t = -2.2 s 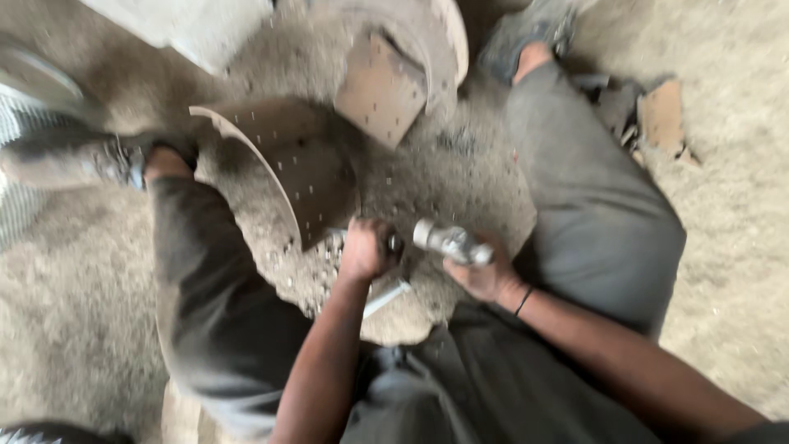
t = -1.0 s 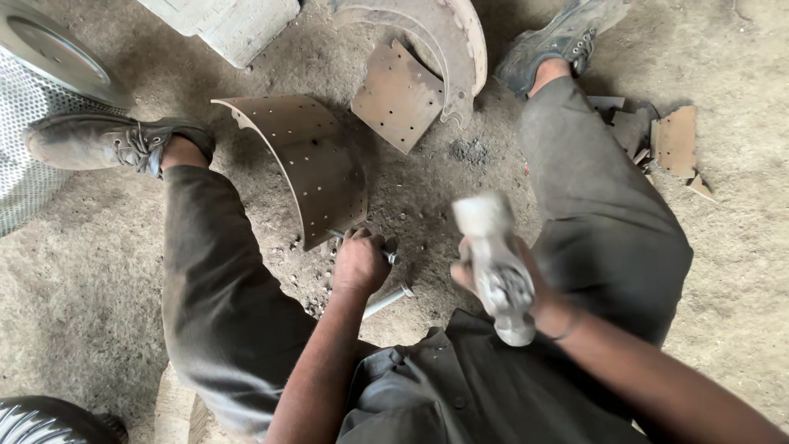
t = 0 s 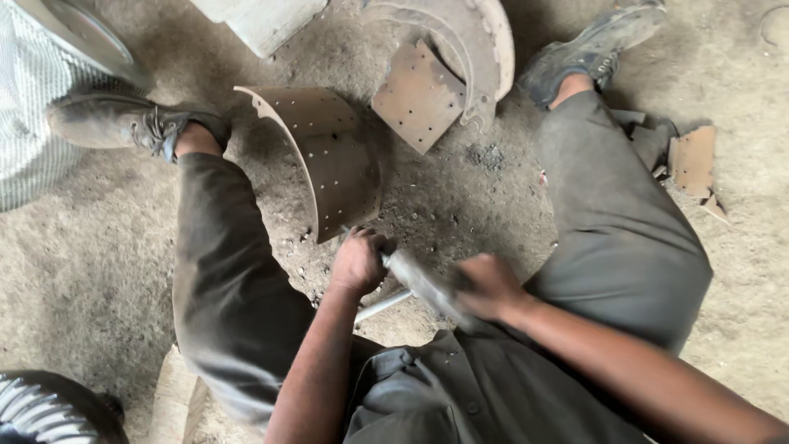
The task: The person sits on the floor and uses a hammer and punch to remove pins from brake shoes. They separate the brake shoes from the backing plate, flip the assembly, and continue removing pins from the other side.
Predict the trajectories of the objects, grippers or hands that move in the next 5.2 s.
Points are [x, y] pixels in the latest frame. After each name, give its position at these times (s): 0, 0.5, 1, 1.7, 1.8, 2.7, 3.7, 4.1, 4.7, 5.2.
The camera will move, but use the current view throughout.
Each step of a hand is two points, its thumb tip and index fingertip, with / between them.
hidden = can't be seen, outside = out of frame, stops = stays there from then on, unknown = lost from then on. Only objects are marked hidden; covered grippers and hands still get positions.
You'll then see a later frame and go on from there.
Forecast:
ball-peen hammer: [429, 289] [421, 280] [421, 280] [430, 300] [417, 274] [459, 225] [455, 229] [456, 228] [488, 232] [453, 241]
slim steel punch: [367, 247] [364, 242] [365, 247] [368, 248] [362, 241] [294, 221] [302, 221] [292, 209] [374, 246] [373, 241]
left hand: [391, 258]/[390, 256] [383, 257]/[384, 257] [382, 255]/[383, 253] [380, 253]/[380, 250] [378, 251]/[384, 247] [304, 213]/[314, 220] [306, 226]/[309, 233] [301, 199]/[305, 209] [403, 256]/[393, 239] [402, 252]/[388, 230]
right hand: [457, 295]/[460, 285] [449, 295]/[458, 286] [441, 298]/[464, 294] [446, 303]/[450, 283] [444, 292]/[457, 287] [479, 256]/[482, 246] [480, 264]/[483, 251] [479, 263]/[482, 252] [463, 247]/[465, 232] [449, 264]/[459, 257]

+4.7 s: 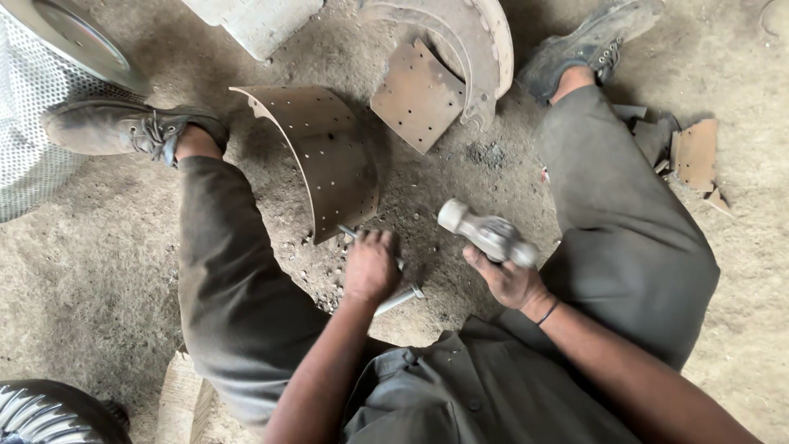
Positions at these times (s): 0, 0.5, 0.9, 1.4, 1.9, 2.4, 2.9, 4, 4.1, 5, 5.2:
ball-peen hammer: [488, 234] [455, 242] [487, 292] [468, 256] [449, 240] [474, 223] [464, 222] [474, 203] [483, 193] [507, 178] [507, 178]
slim steel punch: [372, 248] [372, 243] [370, 244] [374, 249] [371, 250] [302, 227] [306, 257] [287, 202] [298, 202] [455, 207] [448, 181]
left hand: [402, 258]/[391, 240] [401, 253]/[387, 231] [396, 252]/[387, 232] [389, 253]/[380, 233] [386, 256]/[382, 237] [312, 225]/[316, 215] [315, 217]/[320, 225] [300, 196]/[300, 201] [311, 195]/[306, 200] [329, 180]/[306, 177] [337, 189]/[320, 183]
right hand: [463, 250]/[464, 234] [449, 266]/[459, 259] [472, 297]/[474, 283] [457, 274]/[463, 267] [446, 264]/[463, 270] [469, 245]/[478, 243] [467, 256]/[474, 251] [472, 235]/[479, 230] [480, 235]/[487, 224] [451, 226]/[451, 232] [446, 200]/[448, 208]

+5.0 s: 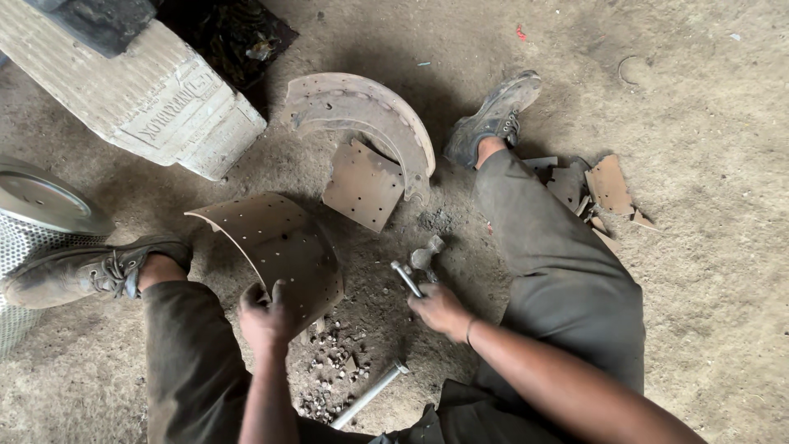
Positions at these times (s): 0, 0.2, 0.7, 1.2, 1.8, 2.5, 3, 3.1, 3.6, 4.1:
slim steel punch: [409, 282] [397, 260] [382, 236] [378, 223] [419, 204] [394, 251] [375, 216] [378, 205] [426, 267] [405, 267]
curved steel brake shoe: [281, 253] [277, 250] [279, 258] [284, 216] [307, 220] [301, 234] [298, 231] [301, 229] [337, 258] [348, 248]
perforated brown brake lining plate: [364, 186] [364, 186] [364, 186] [364, 186] [364, 186] [364, 186] [360, 184] [351, 179] [364, 247] [373, 259]
left hand: [284, 284]/[262, 285] [293, 290]/[278, 287] [293, 293]/[295, 288] [336, 279]/[299, 265] [338, 306]/[308, 288] [325, 335]/[293, 291] [332, 329]/[290, 292] [338, 325]/[298, 293] [416, 354]/[382, 339] [372, 324]/[362, 319]
right hand: [409, 301]/[411, 307] [399, 278]/[403, 284] [366, 235]/[370, 235] [364, 217]/[370, 222] [394, 213]/[396, 207] [383, 255]/[383, 256] [365, 221]/[366, 224] [363, 209]/[360, 208] [408, 281]/[403, 276] [414, 293]/[419, 292]

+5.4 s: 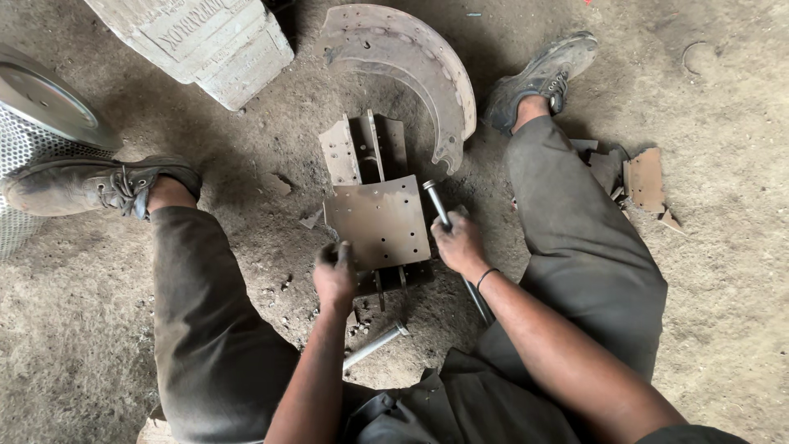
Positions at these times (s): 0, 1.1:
slim steel punch: [444, 216] [304, 263]
left hand: [346, 246]/[336, 246] [315, 253]/[322, 255]
right hand: [434, 227]/[435, 231] [426, 342]/[424, 337]

